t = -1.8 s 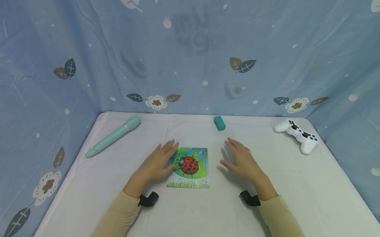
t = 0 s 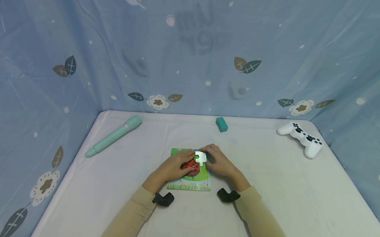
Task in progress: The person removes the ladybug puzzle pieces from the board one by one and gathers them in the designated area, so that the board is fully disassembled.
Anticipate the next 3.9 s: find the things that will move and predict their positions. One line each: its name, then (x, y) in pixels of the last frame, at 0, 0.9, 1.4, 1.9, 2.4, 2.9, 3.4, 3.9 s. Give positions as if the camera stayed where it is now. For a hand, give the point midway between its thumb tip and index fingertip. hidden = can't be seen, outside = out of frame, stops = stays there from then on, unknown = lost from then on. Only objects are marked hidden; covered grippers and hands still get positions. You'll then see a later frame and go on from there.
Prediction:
blue and green corner puzzle piece: (201, 157) (227, 146) (259, 149) (274, 155) stops
left hand: (196, 162) (196, 162) (196, 162) (196, 162) (196, 162) (196, 162) (194, 162) (184, 162)
right hand: (204, 157) (231, 146) (264, 149) (280, 155) (281, 155) (281, 150) (259, 150) (218, 158)

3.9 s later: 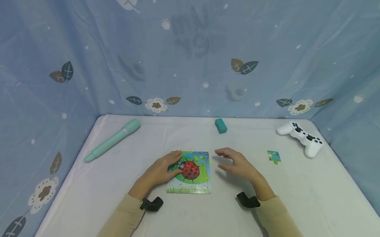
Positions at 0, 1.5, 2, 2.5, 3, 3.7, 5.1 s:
blue, green and red edge puzzle piece: (190, 157) (190, 157) (189, 158) (190, 157) (205, 154) (247, 151) (252, 152)
right hand: (218, 160) (192, 160) (193, 159) (194, 158) (210, 155) (252, 151) (259, 152)

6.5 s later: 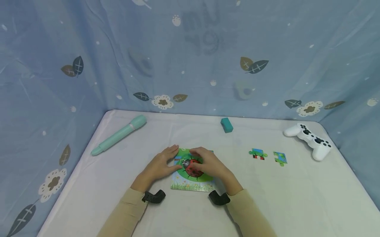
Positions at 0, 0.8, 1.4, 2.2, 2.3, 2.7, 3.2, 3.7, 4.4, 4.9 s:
green corner puzzle piece with ladybug eye: (183, 154) (183, 155) (183, 155) (184, 154) (187, 152) (202, 146) (233, 148) (237, 149) stops
right hand: (191, 159) (185, 159) (187, 157) (189, 153) (191, 152) (207, 148) (238, 148) (243, 149) (242, 149) (230, 151)

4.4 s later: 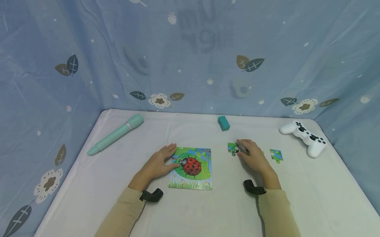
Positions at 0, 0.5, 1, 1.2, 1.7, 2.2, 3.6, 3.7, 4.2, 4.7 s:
red and light green edge puzzle piece: (204, 167) (204, 167) (204, 167) (204, 167) (204, 167) (203, 167) (204, 167) (204, 167) (207, 163) (240, 160)
left hand: (178, 157) (179, 156) (189, 166) (194, 171) stops
right hand: (239, 147) (227, 149) (209, 161) (205, 166) (201, 169) (199, 170) (204, 168) (204, 168) (209, 164) (243, 162)

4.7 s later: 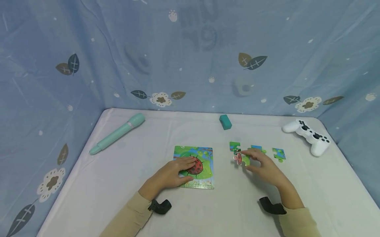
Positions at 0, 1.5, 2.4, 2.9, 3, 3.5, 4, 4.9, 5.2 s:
red and light green edge puzzle piece: (242, 159) (282, 170) stops
right hand: (245, 161) (286, 171) (281, 164) (248, 165) (239, 167) (200, 163) (191, 166) stops

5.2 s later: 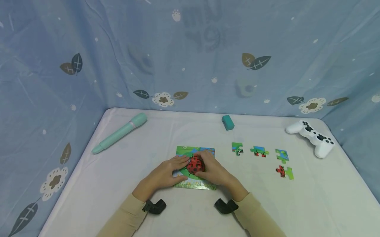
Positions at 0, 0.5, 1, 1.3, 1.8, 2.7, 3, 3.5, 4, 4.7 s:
red black-spotted puzzle piece: (195, 165) (196, 163) (203, 156) (223, 154) (260, 164) (263, 168) stops
left hand: (189, 171) (189, 171) (189, 171) (189, 171) (189, 171) (189, 170) (189, 170) (186, 169) (181, 167) (182, 166)
right hand: (195, 165) (196, 163) (205, 156) (226, 153) (261, 163) (267, 168) (265, 166) (245, 167) (207, 169) (187, 167)

